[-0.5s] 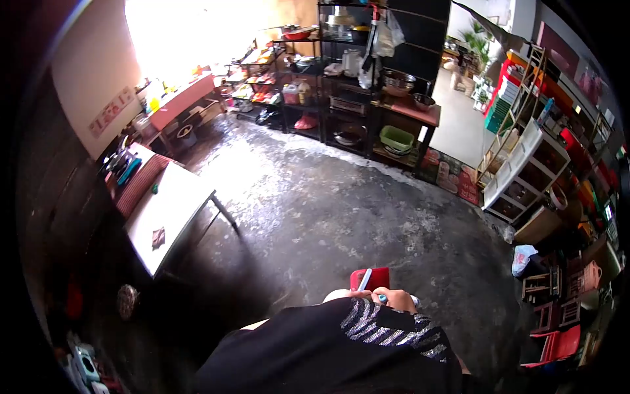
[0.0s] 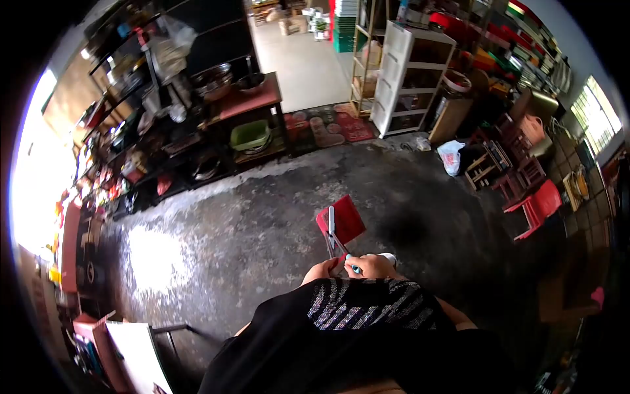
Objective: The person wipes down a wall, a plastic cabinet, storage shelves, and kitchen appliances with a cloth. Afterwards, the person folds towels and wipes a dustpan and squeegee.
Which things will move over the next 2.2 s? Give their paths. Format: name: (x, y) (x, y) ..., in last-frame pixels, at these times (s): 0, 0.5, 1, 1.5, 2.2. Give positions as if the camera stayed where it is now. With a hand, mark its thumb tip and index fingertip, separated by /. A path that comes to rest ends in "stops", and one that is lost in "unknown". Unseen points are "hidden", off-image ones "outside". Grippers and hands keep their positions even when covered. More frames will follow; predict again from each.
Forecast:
red dustpan: (342, 220) (359, 133) (320, 90) (315, 78) (309, 78)
squeegee with teal handle: (338, 241) (353, 129) (342, 84) (337, 59) (317, 73)
white cloth: (388, 259) (376, 134) (368, 89) (345, 72) (313, 81)
left hand: (340, 277)/(336, 258) (344, 164)/(344, 162) (314, 113)/(312, 109) (321, 82)/(313, 80) (311, 80)/(310, 85)
right hand: (345, 271)/(347, 266) (348, 145)/(349, 144) (368, 78)/(366, 81) (351, 61)/(349, 64) (333, 68)/(330, 71)

